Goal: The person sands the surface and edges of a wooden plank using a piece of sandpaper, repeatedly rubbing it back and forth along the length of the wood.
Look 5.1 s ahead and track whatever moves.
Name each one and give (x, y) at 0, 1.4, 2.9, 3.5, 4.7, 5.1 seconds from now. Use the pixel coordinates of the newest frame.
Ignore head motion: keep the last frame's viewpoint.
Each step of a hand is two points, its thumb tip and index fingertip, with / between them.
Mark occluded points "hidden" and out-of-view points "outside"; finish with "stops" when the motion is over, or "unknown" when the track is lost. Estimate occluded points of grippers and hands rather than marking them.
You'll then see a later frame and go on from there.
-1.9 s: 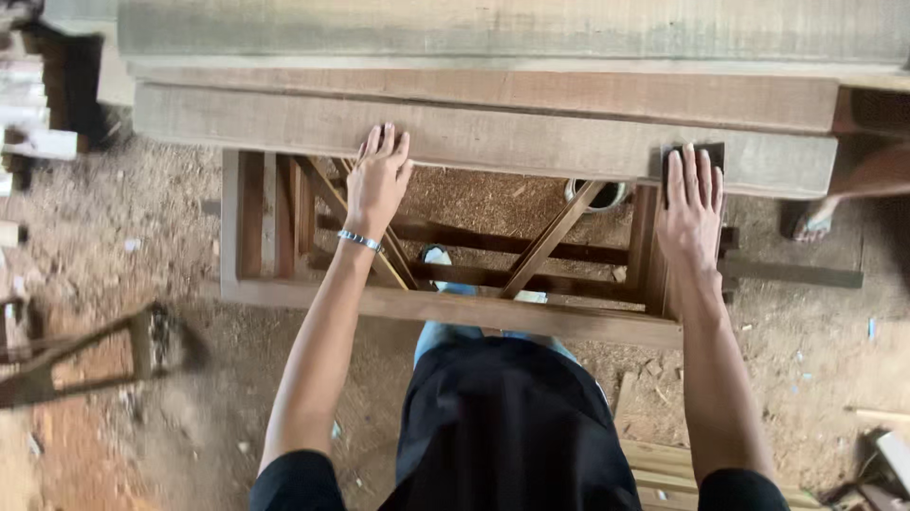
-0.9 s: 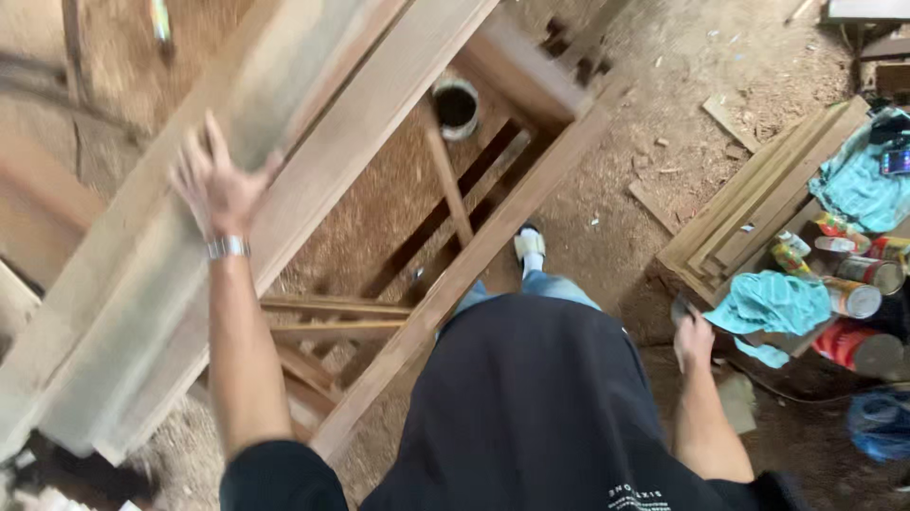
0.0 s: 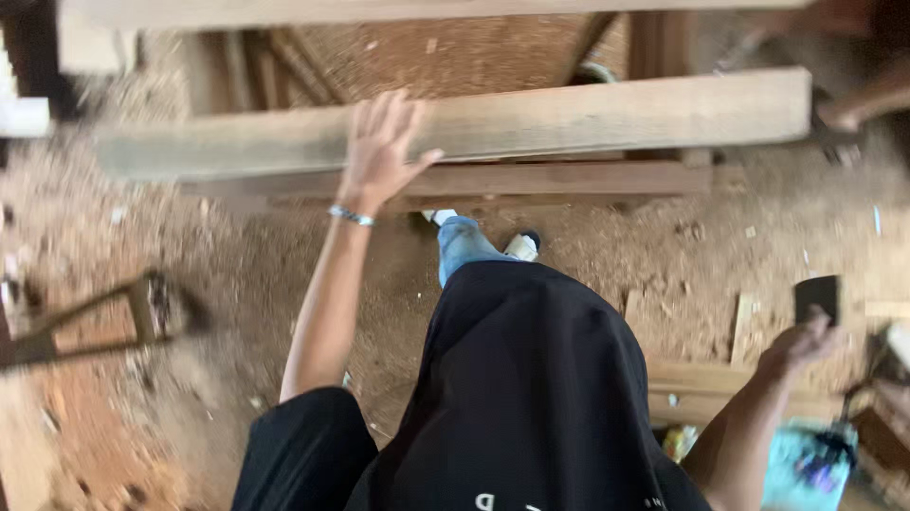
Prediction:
long pale grey-green wooden plank: (462, 128) (336, 153) (289, 126) (330, 116) (210, 170) (210, 170)
dark square of sandpaper: (816, 301) (508, 151) (403, 114) (389, 111) (396, 161) (337, 148)
left hand: (441, 161)/(421, 106) (298, 179)/(295, 141) (324, 150)/(303, 105) (303, 140)/(278, 106) (375, 174)/(370, 138) (334, 163)/(327, 137)
right hand: (825, 301)/(830, 288) (510, 168)/(532, 140) (383, 145)/(394, 103) (358, 132)/(363, 91) (398, 198)/(383, 165) (354, 176)/(342, 164)

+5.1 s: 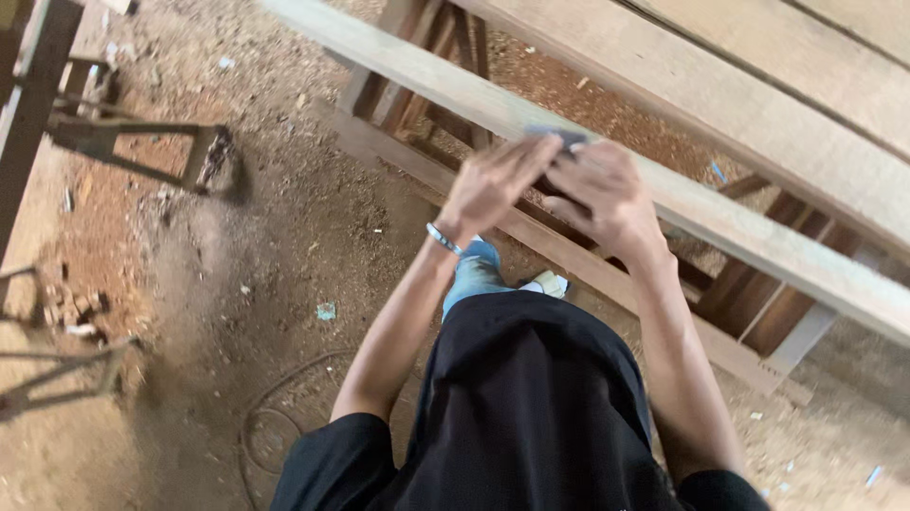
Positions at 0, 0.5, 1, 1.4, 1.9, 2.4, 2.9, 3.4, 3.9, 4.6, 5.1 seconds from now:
long pale grey-green wooden plank: (614, 168) (582, 195) (586, 195) (610, 199) (624, 220) (604, 214) (609, 204) (604, 203) (603, 185) (597, 186) (590, 180)
dark square of sandpaper: (557, 153) (483, 134) (422, 113) (350, 78) (327, 87) (345, 99) (334, 83) (346, 84) (334, 65) (313, 34) (307, 25)
left hand: (530, 160)/(550, 136) (529, 174)/(502, 116) (418, 140)/(432, 107) (351, 108)/(355, 71) (324, 113)/(328, 76) (344, 123)/(343, 89) (348, 109)/(338, 71) (338, 97)/(339, 64) (341, 80)/(336, 54) (338, 30)/(318, 7) (334, 23)/(321, 7)
right hand: (565, 192)/(562, 175) (635, 155)/(623, 156) (691, 160)/(667, 181) (694, 171)/(684, 205) (702, 185)/(694, 215) (659, 203)/(666, 207) (619, 233)/(666, 215) (616, 235)/(668, 218) (611, 223)/(664, 205) (588, 210)/(641, 191) (587, 200)/(637, 184)

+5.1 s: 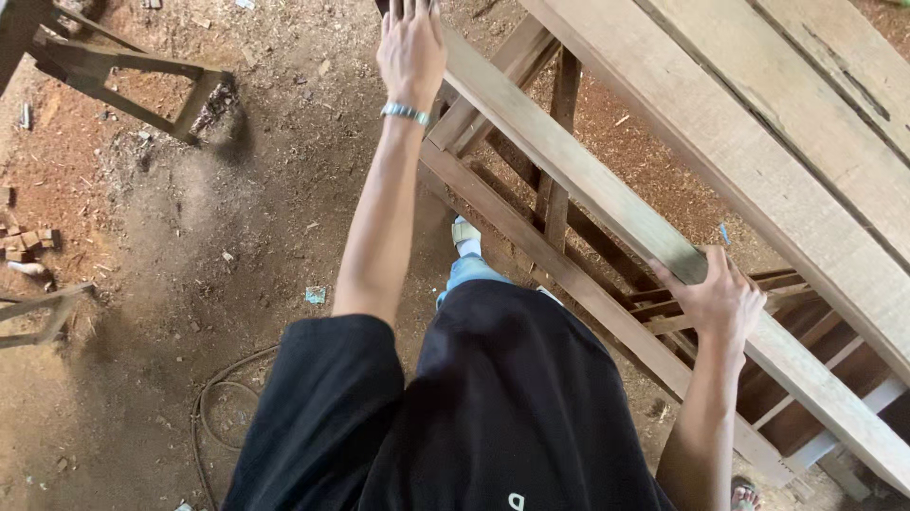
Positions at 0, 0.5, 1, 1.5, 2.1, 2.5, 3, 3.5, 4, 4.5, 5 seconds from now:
dark square of sandpaper: (404, 6) (406, 5) (439, 24) (438, 50) (419, 6) (457, 49) (439, 37) (399, 4) (406, 8) (428, 36) (429, 29)
left hand: (437, 12)/outside (437, 10)/outside (459, 36)/(447, 13) (447, 67)/(440, 41) (436, 23)/outside (466, 59)/(459, 31) (454, 54)/(447, 22) (426, 13)/outside (438, 20)/outside (454, 45)/(435, 13) (444, 49)/(447, 26)

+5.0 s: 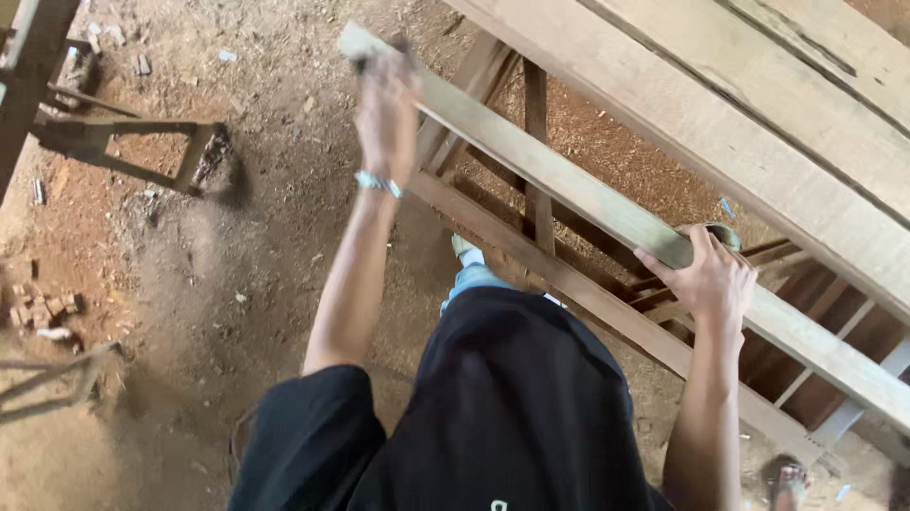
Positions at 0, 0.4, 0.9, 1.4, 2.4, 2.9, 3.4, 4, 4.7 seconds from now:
long pale grey-green wooden plank: (690, 258) (691, 255) (682, 255) (677, 251) (676, 265) (664, 269) (675, 272) stops
dark square of sandpaper: (384, 62) (374, 24) (382, 30) (358, 34) (284, 5) (306, 28) (373, 62) (313, 12) (380, 29)
left hand: (401, 79)/(402, 57) (396, 40)/(401, 30) (399, 60)/(400, 26) (397, 60)/(387, 27) (323, 40)/outside (334, 66)/(335, 27) (367, 93)/(385, 65) (344, 41)/(339, 5) (384, 57)/(385, 17)
right hand: (640, 253)/(687, 237) (635, 254)/(686, 245) (630, 254)/(683, 244) (633, 254)/(684, 239) (631, 265)/(681, 262) (622, 270)/(670, 263) (624, 276)/(676, 270) (629, 274)/(678, 268) (621, 263)/(678, 255)

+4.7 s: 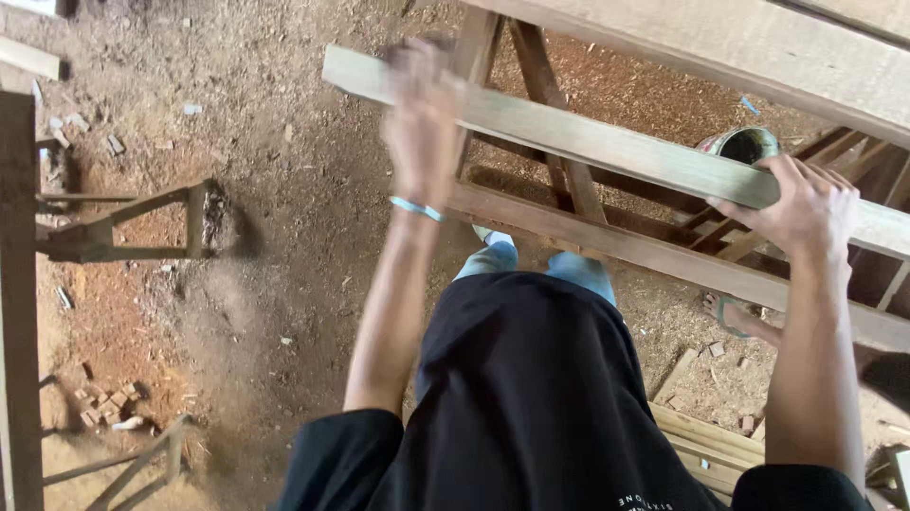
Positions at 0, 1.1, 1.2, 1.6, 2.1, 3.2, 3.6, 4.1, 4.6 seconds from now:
long pale grey-green wooden plank: (775, 193) (752, 168) (756, 169) (769, 182) (769, 183) (737, 188) (743, 190) (731, 185) (712, 174)
dark square of sandpaper: (419, 61) (484, 73) (571, 87) (534, 102) (550, 108) (583, 127) (560, 122) (647, 174) (634, 159)
left hand: (430, 88)/(420, 47) (514, 89)/(493, 60) (583, 117)/(578, 82) (564, 123)/(553, 92) (582, 129)/(581, 101) (614, 154)/(622, 124) (584, 141)/(585, 116) (638, 210)/(669, 173) (597, 197)/(633, 163)
right hand: (712, 208)/(769, 180) (684, 176)/(727, 138) (686, 177)/(726, 137) (689, 184)/(727, 147) (691, 188)/(729, 149) (672, 189)/(701, 155) (668, 189)/(696, 144) (687, 162)/(702, 127) (634, 218)/(650, 143)

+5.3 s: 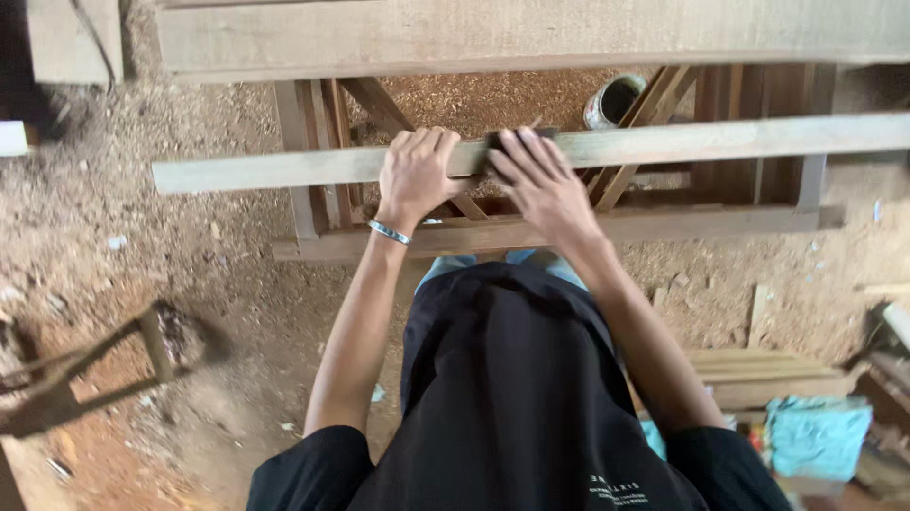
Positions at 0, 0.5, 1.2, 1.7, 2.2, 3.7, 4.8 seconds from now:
long pale grey-green wooden plank: (562, 150) (537, 143) (527, 151) (554, 158) (549, 158) (545, 157) (518, 167)
dark square of sandpaper: (519, 152) (508, 143) (494, 153) (573, 147) (564, 149) (587, 163) (626, 176)
left hand: (486, 176)/(454, 139) (453, 153)/(453, 135) (448, 147)/(447, 133) (423, 103)/(418, 131) (401, 82)/(384, 128) (390, 81)/(388, 117) (380, 95)/(378, 113)
right hand: (521, 182)/(501, 147) (484, 173)/(481, 134) (491, 182)/(475, 144) (532, 169)/(546, 138) (556, 184)/(543, 142) (579, 193)/(564, 166) (610, 205)/(597, 171)

